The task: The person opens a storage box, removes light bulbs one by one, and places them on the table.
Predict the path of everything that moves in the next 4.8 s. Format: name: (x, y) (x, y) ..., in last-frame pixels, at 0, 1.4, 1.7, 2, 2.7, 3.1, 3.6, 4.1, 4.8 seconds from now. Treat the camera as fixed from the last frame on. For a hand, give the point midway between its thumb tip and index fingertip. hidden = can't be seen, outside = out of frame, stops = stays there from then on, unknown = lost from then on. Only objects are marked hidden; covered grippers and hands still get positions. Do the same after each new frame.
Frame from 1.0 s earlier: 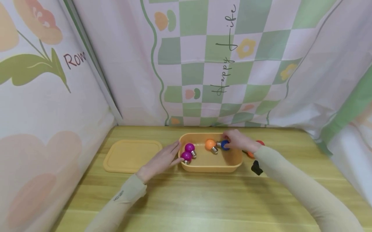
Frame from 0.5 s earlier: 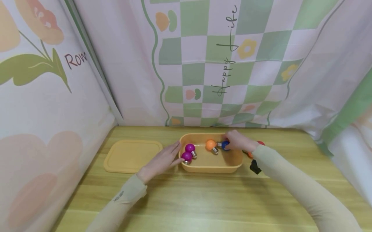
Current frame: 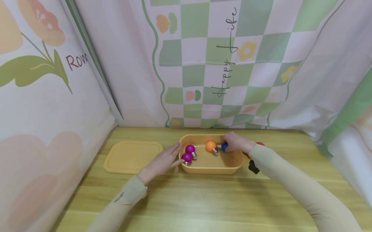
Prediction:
blue light bulb: (223, 147) (228, 145) (232, 143) (238, 140) (257, 139) (263, 142) (273, 145) (274, 150) (273, 154)
right hand: (235, 148) (236, 147) (240, 145) (245, 142) (265, 140) (272, 143) (282, 146) (284, 151) (283, 154)

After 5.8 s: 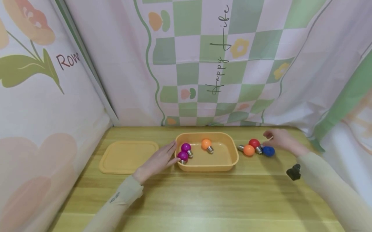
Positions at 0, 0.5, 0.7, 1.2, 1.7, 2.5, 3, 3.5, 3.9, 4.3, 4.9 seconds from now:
orange light bulb: (207, 145) (207, 145) (207, 145) (207, 145) (207, 145) (207, 145) (207, 145) (206, 149) (206, 151) (209, 146) (219, 141)
right hand: (270, 140) (254, 136) (246, 136) (232, 138) (224, 139) (215, 144) (214, 145) (215, 149) (215, 151) (217, 148) (226, 143)

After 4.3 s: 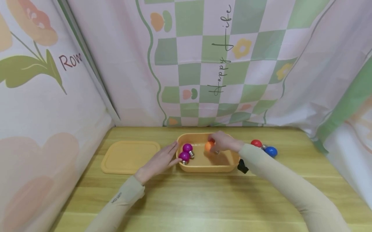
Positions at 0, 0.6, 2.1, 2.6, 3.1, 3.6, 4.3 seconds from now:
orange light bulb: (210, 147) (221, 141) (265, 136) (274, 139) (280, 142) (282, 146) (281, 150)
right hand: (219, 149) (228, 144) (271, 137) (280, 138) (288, 141) (291, 145) (290, 151)

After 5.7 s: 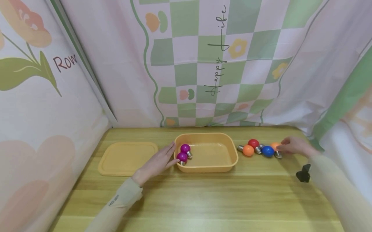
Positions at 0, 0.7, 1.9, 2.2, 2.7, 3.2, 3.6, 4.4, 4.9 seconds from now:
right hand: (288, 147) (278, 138) (238, 137) (230, 140) (218, 143) (208, 144) (201, 146) (196, 145) (193, 148)

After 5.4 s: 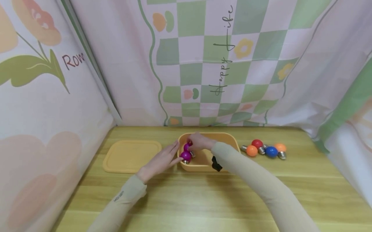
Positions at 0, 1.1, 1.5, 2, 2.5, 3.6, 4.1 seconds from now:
purple light bulb: (188, 148) (195, 146) (205, 145) (217, 141) (231, 138) (269, 137) (279, 141)
right hand: (196, 147) (202, 146) (211, 144) (223, 141) (237, 137) (275, 136) (287, 139)

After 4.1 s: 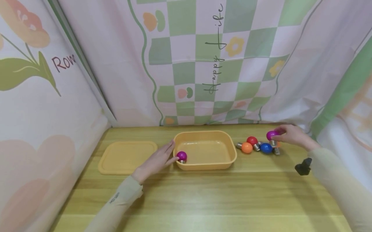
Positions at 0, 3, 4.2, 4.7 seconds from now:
purple light bulb: (273, 137) (285, 150) stops
right hand: (280, 135) (289, 137) (234, 140) (214, 145)

